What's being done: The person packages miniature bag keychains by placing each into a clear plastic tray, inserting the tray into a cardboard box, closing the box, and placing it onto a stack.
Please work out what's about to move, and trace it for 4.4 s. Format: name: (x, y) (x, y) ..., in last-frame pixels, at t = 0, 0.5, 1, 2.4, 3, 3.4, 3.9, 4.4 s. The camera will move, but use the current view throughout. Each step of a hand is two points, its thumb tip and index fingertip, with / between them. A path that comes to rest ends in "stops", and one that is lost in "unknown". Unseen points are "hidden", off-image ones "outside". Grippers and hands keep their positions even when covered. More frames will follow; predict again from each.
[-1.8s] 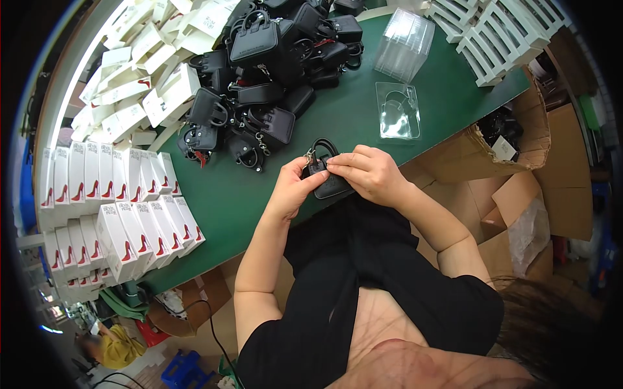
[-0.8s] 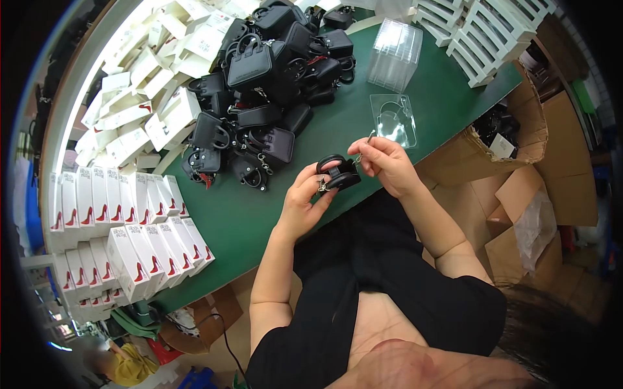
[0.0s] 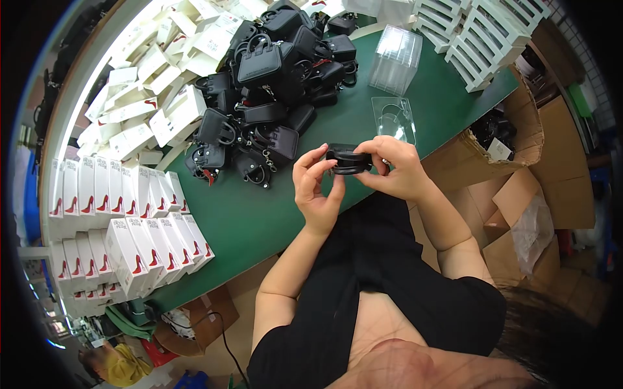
black miniature bag keychain: (348, 160) (410, 110) (362, 142) (323, 169) (324, 154) (323, 150) stops
clear plastic tray: (394, 120) (395, 123) (328, 145) (320, 155) (325, 144) (327, 141) stops
left hand: (347, 178)/(335, 158) (395, 158)/(401, 145) (347, 171)/(342, 157) (333, 180)/(323, 157) (335, 169)/(327, 146) (333, 166)/(332, 142) (331, 164)/(334, 141) (341, 168)/(343, 144)
right hand: (362, 172)/(359, 151) (423, 103)/(423, 96) (377, 127)/(375, 123) (323, 147)/(334, 147) (348, 131)/(346, 129) (349, 128)/(349, 129) (351, 131)/(352, 134) (348, 126)/(350, 125)

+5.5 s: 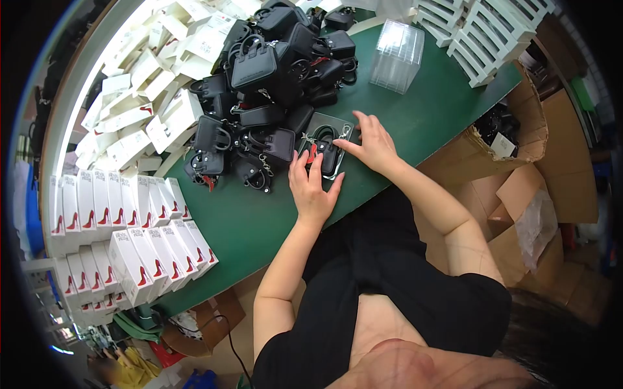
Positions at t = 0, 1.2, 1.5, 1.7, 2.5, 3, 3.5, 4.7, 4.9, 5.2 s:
black miniature bag keychain: (324, 157) (311, 144) (328, 136) (333, 137) (342, 135) (351, 142) (399, 111) (361, 119) (351, 141) (337, 165)
clear plastic tray: (325, 146) (311, 124) (330, 116) (332, 117) (345, 114) (355, 122) (405, 98) (363, 95) (353, 117) (332, 147)
white cardboard box with red heel print: (174, 120) (174, 120) (174, 120) (174, 120) (174, 120) (183, 129) (312, 162) (337, 165) (335, 173) (332, 181)
left hand: (338, 176)/(319, 155) (312, 166)/(292, 160) (205, 166)/(197, 164) (175, 141)/(165, 140) (155, 152)/(146, 162) (173, 123)/(176, 129) (270, 190)/(261, 150) (363, 173)/(301, 152) (366, 177)/(300, 157) (365, 183)/(300, 169)
right hand: (343, 141)/(351, 124) (336, 146)/(344, 112) (354, 140)/(370, 97) (359, 136)/(376, 91) (368, 128)/(383, 85) (377, 135)/(394, 94) (424, 106)/(442, 77) (388, 106)/(406, 59) (373, 134)/(388, 82) (358, 166)/(366, 118)

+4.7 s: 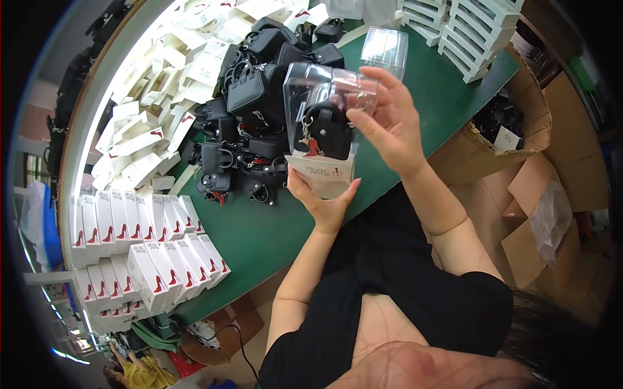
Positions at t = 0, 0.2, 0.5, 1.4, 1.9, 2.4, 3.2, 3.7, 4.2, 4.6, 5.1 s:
black miniature bag keychain: (329, 134) (322, 155) (311, 177) (312, 184) (311, 183) (310, 183) (315, 188) hidden hidden hidden hidden
clear plastic tray: (328, 112) (322, 133) (305, 162) (304, 167) (304, 167) (304, 168) (310, 176) (307, 183) (313, 187) (319, 192) (325, 197)
white cardboard box with red heel print: (322, 176) (321, 183) (321, 190) (321, 194) (322, 193) (319, 193) (325, 192) (323, 195) (323, 198) (322, 201) (322, 205)
left hand: (354, 181)/(293, 166) (357, 185)/(291, 171) (357, 191)/(292, 182) (354, 194)/(292, 183) (353, 194)/(292, 179) (353, 193)/(290, 178) (353, 193)/(293, 182) (356, 197)/(295, 184) unknown
right hand: (353, 119)/(365, 71) (343, 146)/(350, 96) (333, 177)/(331, 133) (329, 183)/(326, 146) unknown

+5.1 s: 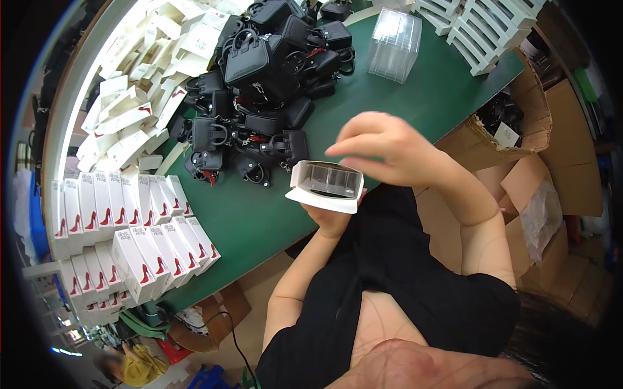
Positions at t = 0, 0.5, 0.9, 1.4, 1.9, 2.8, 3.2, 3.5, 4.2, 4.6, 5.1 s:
black miniature bag keychain: hidden hidden hidden (387, 119) (395, 135) (336, 147) (334, 150) (356, 165) (387, 129) (429, 102) (350, 134)
clear plastic tray: (329, 180) (339, 166) (340, 168) (393, 99) (399, 116) (323, 130) (324, 135) (347, 147) (390, 113) (437, 86) (353, 110)
white cardboard box with red heel print: (327, 189) (340, 174) (340, 175) (355, 172) (365, 180) (365, 180) (365, 180) (365, 180) (360, 173) (374, 150) (338, 173)
left hand: (360, 194)/(309, 170) (350, 188)/(307, 156) (367, 186)/(312, 160) (368, 195)/(320, 149) (379, 162)/(337, 123) (331, 152)/(319, 139) (334, 155)/(319, 141) (352, 166)/(335, 148) (366, 176)/(336, 139) (380, 178)/(350, 130) (364, 180)/(302, 162)
right hand: (349, 174)/(341, 166) (361, 181)/(359, 163) (359, 166)/(366, 163) (429, 69)/(429, 77) (426, 69)/(421, 79) (352, 151)/(344, 132) (356, 165)/(347, 148) (357, 139)/(352, 116) (403, 110)/(404, 84) (451, 92)/(462, 65) (365, 122)/(394, 60)

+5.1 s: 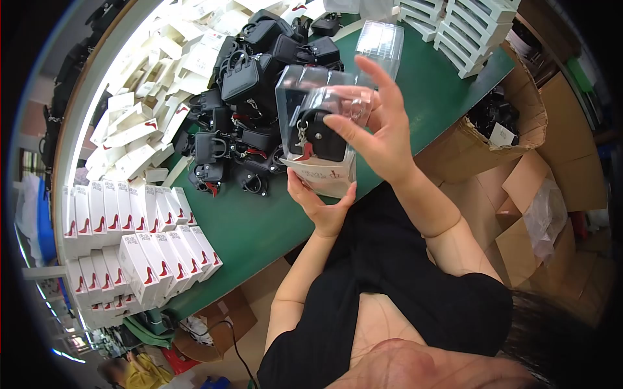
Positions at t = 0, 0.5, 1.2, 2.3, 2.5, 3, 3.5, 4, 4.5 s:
clear plastic tray: (321, 115) (320, 159) hidden hidden hidden hidden hidden hidden hidden
white cardboard box with red heel print: (322, 176) (319, 172) (316, 191) (313, 190) (311, 189) (314, 190) (312, 191) (224, 218) (122, 268)
left hand: (351, 184)/(291, 168) (350, 184)/(288, 172) (315, 207)/(299, 187) (302, 196)/(298, 186) (297, 195)/(295, 188) (298, 192)/(304, 184) (295, 194)/(291, 179) (233, 259)/(202, 247) (138, 284)/(119, 286)
right hand: (332, 124)/(355, 67) (336, 177)/(321, 148) (327, 189)/(318, 169) (324, 179)/(317, 176) (323, 177)/(314, 174) (322, 173)/(318, 164) (321, 166)/(321, 161) (314, 131)/(303, 136) (340, 159)/(338, 161)

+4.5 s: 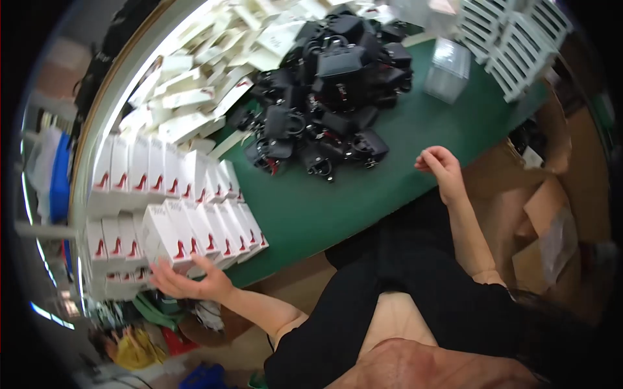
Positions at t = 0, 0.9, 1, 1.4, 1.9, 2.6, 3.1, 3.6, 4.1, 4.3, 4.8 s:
stack of clear plastic trays: (448, 71) (445, 71) (443, 76) (444, 84) (443, 87) (443, 81) stops
clear plastic tray: hidden hidden hidden hidden (453, 72) (450, 87) (435, 133) stops
black miniature bag keychain: (367, 148) (367, 148) (367, 148) (367, 148) (367, 148) (367, 148) (367, 148) (371, 154) (377, 165) (373, 172) (377, 178)
left hand: (186, 257)/(163, 257) (429, 119)/(429, 108) (436, 106)/(435, 96) (438, 79)/(437, 83) (434, 78)/(435, 82) (432, 109)/(433, 112) (413, 169)/(417, 166) (357, 167)/(341, 147) (376, 167)/(365, 145) (373, 169)/(366, 152) (381, 176)/(377, 165)
right hand: (426, 153)/(422, 155) (455, 50)/(457, 53) (453, 57)/(455, 60) (442, 69)/(447, 57) (437, 79)/(440, 62) (440, 76)/(440, 61) (414, 115)/(418, 106) (379, 147)/(376, 140) (380, 136)/(376, 129) (375, 156)/(372, 150) (385, 162)/(383, 159)

